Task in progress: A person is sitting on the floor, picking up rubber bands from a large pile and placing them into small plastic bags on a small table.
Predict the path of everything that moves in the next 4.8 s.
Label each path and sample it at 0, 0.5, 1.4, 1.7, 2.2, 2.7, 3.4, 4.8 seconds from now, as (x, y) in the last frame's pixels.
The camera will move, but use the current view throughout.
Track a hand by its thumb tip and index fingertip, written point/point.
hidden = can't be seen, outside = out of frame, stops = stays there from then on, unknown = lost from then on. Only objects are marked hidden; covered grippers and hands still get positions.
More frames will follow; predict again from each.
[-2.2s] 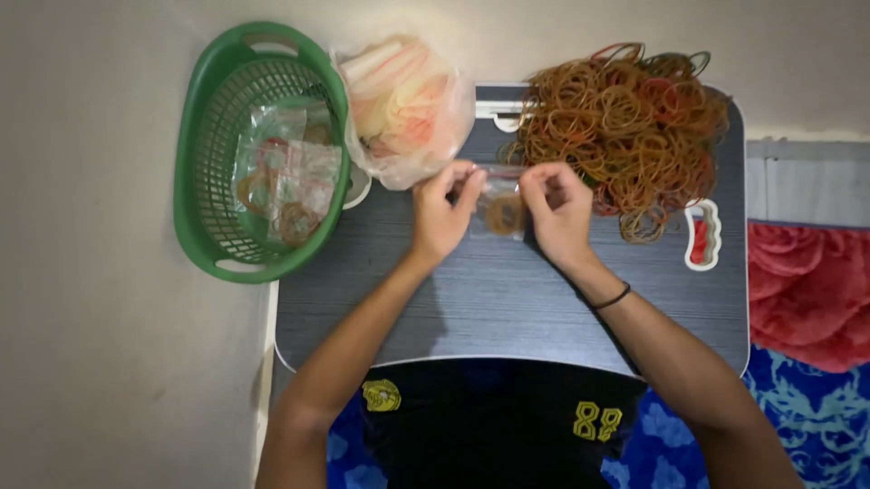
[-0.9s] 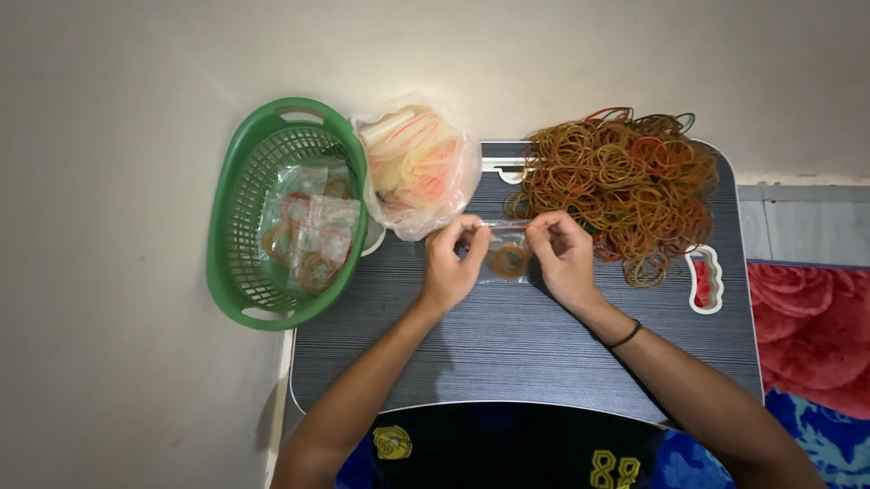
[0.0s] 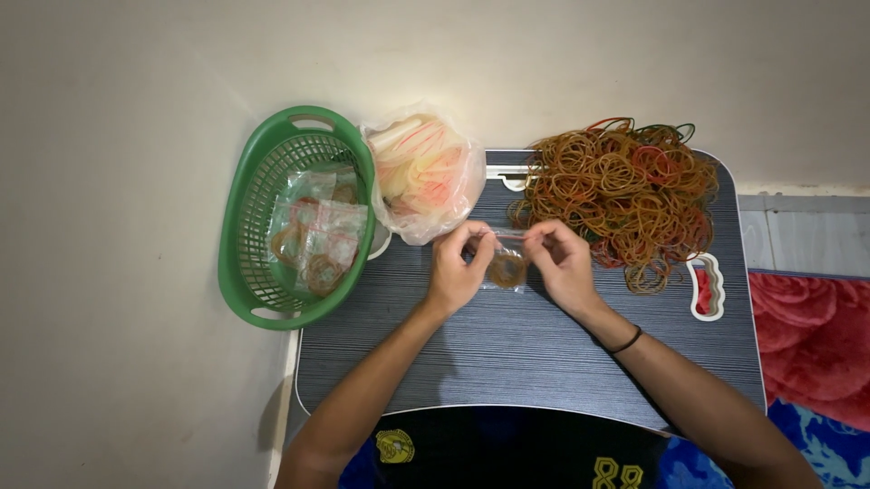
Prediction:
left hand: (494, 235)/(495, 236) (497, 238)/(500, 239) (499, 240)/(501, 241) (503, 242)/(505, 241) (506, 245)/(507, 242) (507, 246)/(506, 243) (506, 246)/(507, 242) (503, 240)/(501, 237)
right hand: (526, 238)/(525, 235) (525, 239)/(523, 236) (519, 242)/(518, 241) (519, 242)/(518, 244) (516, 244)/(516, 242) (512, 246)/(512, 244) (510, 246)/(511, 244) (503, 245)/(504, 238)

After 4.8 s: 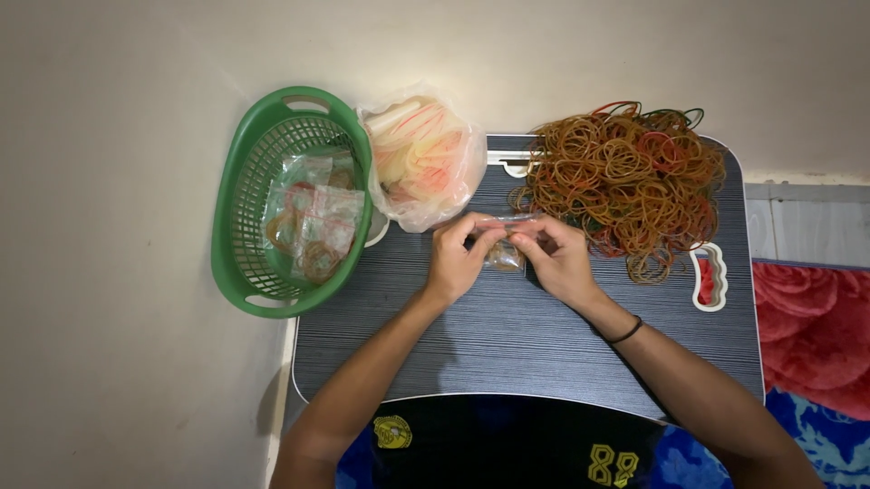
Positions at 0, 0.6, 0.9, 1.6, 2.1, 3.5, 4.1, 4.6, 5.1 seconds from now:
small clear zip bag of rubber bands: (506, 246) (509, 236) (514, 259) (294, 232) (305, 237) (296, 233) stops
red rubber band: hidden hidden hidden hidden hidden hidden (530, 244) (514, 263) (532, 254)
left hand: (504, 228)/(502, 225) (490, 218)/(494, 218) (505, 247)/(507, 247) (275, 220)/(280, 209) (282, 233)/(293, 196) (504, 244)/(497, 249) (502, 244)/(497, 250) (493, 229)/(497, 226) (498, 232)/(500, 230)
right hand: (504, 233)/(505, 226) (525, 220)/(519, 217) (561, 207)/(532, 213) (550, 211)/(527, 218) (544, 215)/(524, 220) (546, 240)/(548, 233) (533, 255)/(532, 249) (527, 268)/(525, 267) (577, 232)/(574, 231)

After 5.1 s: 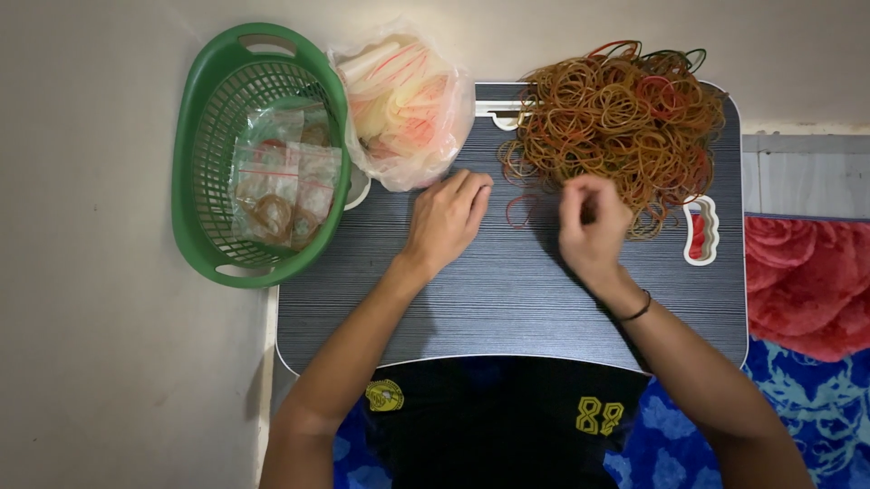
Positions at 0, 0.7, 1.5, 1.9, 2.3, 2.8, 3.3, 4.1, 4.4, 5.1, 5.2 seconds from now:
red rubber band: (525, 211) (525, 210) (534, 194) stops
tan rubber band: (565, 194) (486, 248) stops
tan rubber band: hidden hidden hidden hidden (598, 180) (582, 199) (490, 252) stops
tan rubber band: hidden hidden hidden hidden hidden hidden hidden hidden (644, 223) (584, 236) (547, 240)
right hand: (571, 186)/(567, 185) (513, 223)/(521, 219) (566, 197)/(561, 195) (597, 179)/(604, 171) (596, 180)/(599, 177) (590, 194)/(590, 195) (493, 265)/(499, 265) (562, 234)/(567, 224) (646, 244)/(656, 237) (583, 252)/(576, 249) (559, 261)/(552, 257)

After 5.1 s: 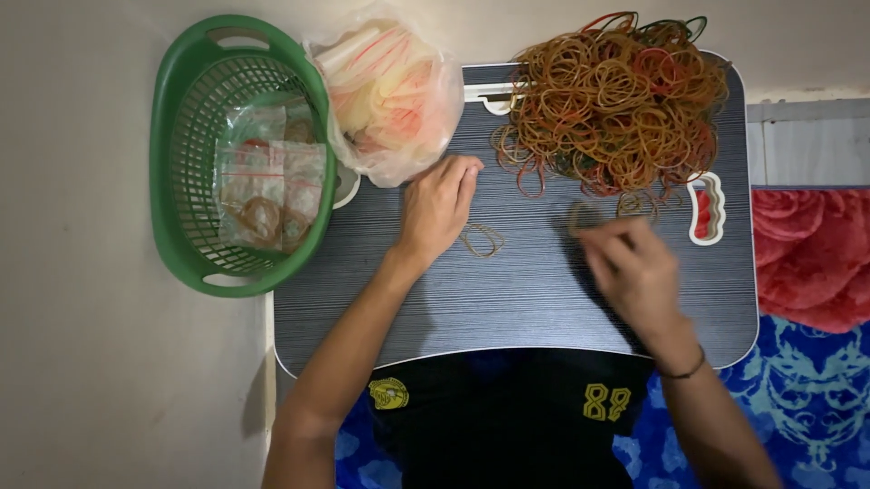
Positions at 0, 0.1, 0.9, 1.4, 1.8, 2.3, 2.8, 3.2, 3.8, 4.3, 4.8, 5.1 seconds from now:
tan rubber band: (585, 221) (547, 227) (492, 233) (492, 233) (492, 233) (492, 233) (492, 233) (492, 233) (492, 233) (492, 233) hidden hidden
tan rubber band: (635, 206) (635, 206) (635, 206) (638, 205) (618, 204) (579, 216) (602, 203) (606, 204) (615, 196) (581, 218) (486, 234) (489, 232)
right hand: (584, 238)/(577, 235) (560, 249)/(552, 245) (616, 225)/(629, 219) (632, 223)/(636, 220) (622, 224)/(621, 220) (589, 227)/(589, 226) (641, 202)/(637, 199) (633, 203)/(633, 197) (645, 197)/(644, 196) (595, 219)/(593, 219) (478, 265)/(477, 259) (529, 251)/(530, 241)

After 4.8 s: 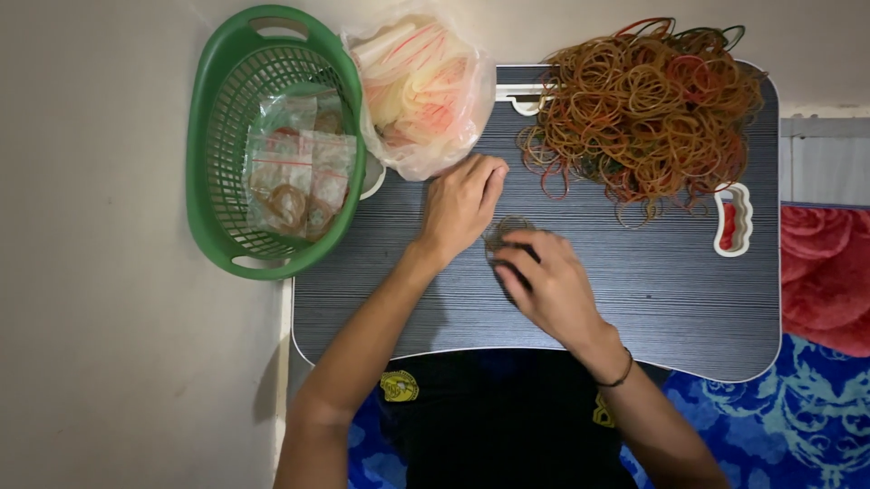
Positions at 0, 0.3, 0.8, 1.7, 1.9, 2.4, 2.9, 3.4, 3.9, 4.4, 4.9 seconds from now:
tan rubber band: (632, 212) (632, 212) (631, 214) (513, 234) (513, 234) (513, 234) (513, 234) hidden hidden hidden hidden
tan rubber band: hidden hidden hidden (698, 204) (698, 204) (698, 204) (681, 218) (677, 214) (580, 214) (513, 233) (513, 235)
red rubber band: hidden hidden hidden hidden hidden hidden (690, 207) (679, 211) stops
right hand: (498, 264)/(498, 258) (550, 254)/(552, 243) (629, 229)/(630, 228) (536, 253)/(534, 249) (558, 246)/(559, 240) (687, 226)/(697, 226) (679, 232)/(680, 235) (705, 226)/(692, 226) (602, 227)/(601, 230) (534, 248)/(528, 243) (568, 210)/(565, 192)

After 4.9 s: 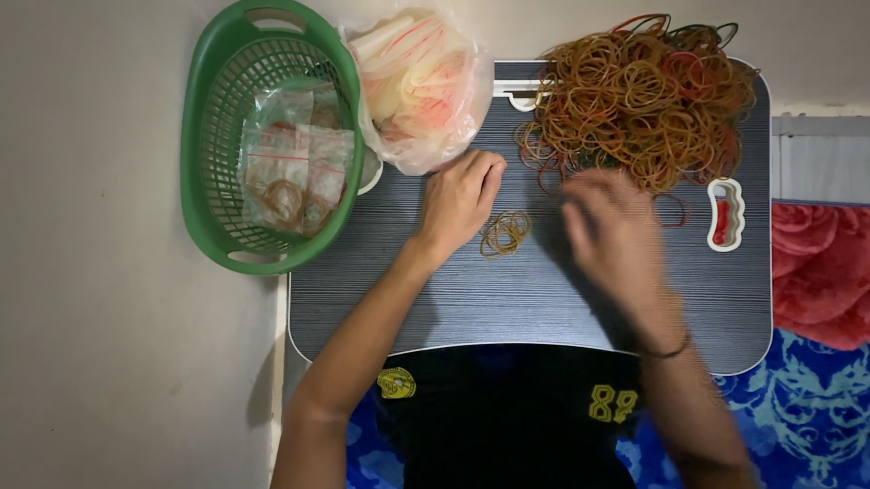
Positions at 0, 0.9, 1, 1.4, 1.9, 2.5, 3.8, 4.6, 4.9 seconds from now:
yellowish rubber band: hidden (670, 86) (659, 97) (594, 154) (507, 230) (507, 231) hidden hidden hidden
right hand: (566, 206)/(563, 188) (682, 69)/(683, 69) (674, 81)/(677, 78) (618, 143)/(610, 133) (520, 227)/(519, 232) (529, 197)/(535, 203) (515, 242)/(507, 216) (510, 177)/(507, 166) (456, 69)/(448, 60)

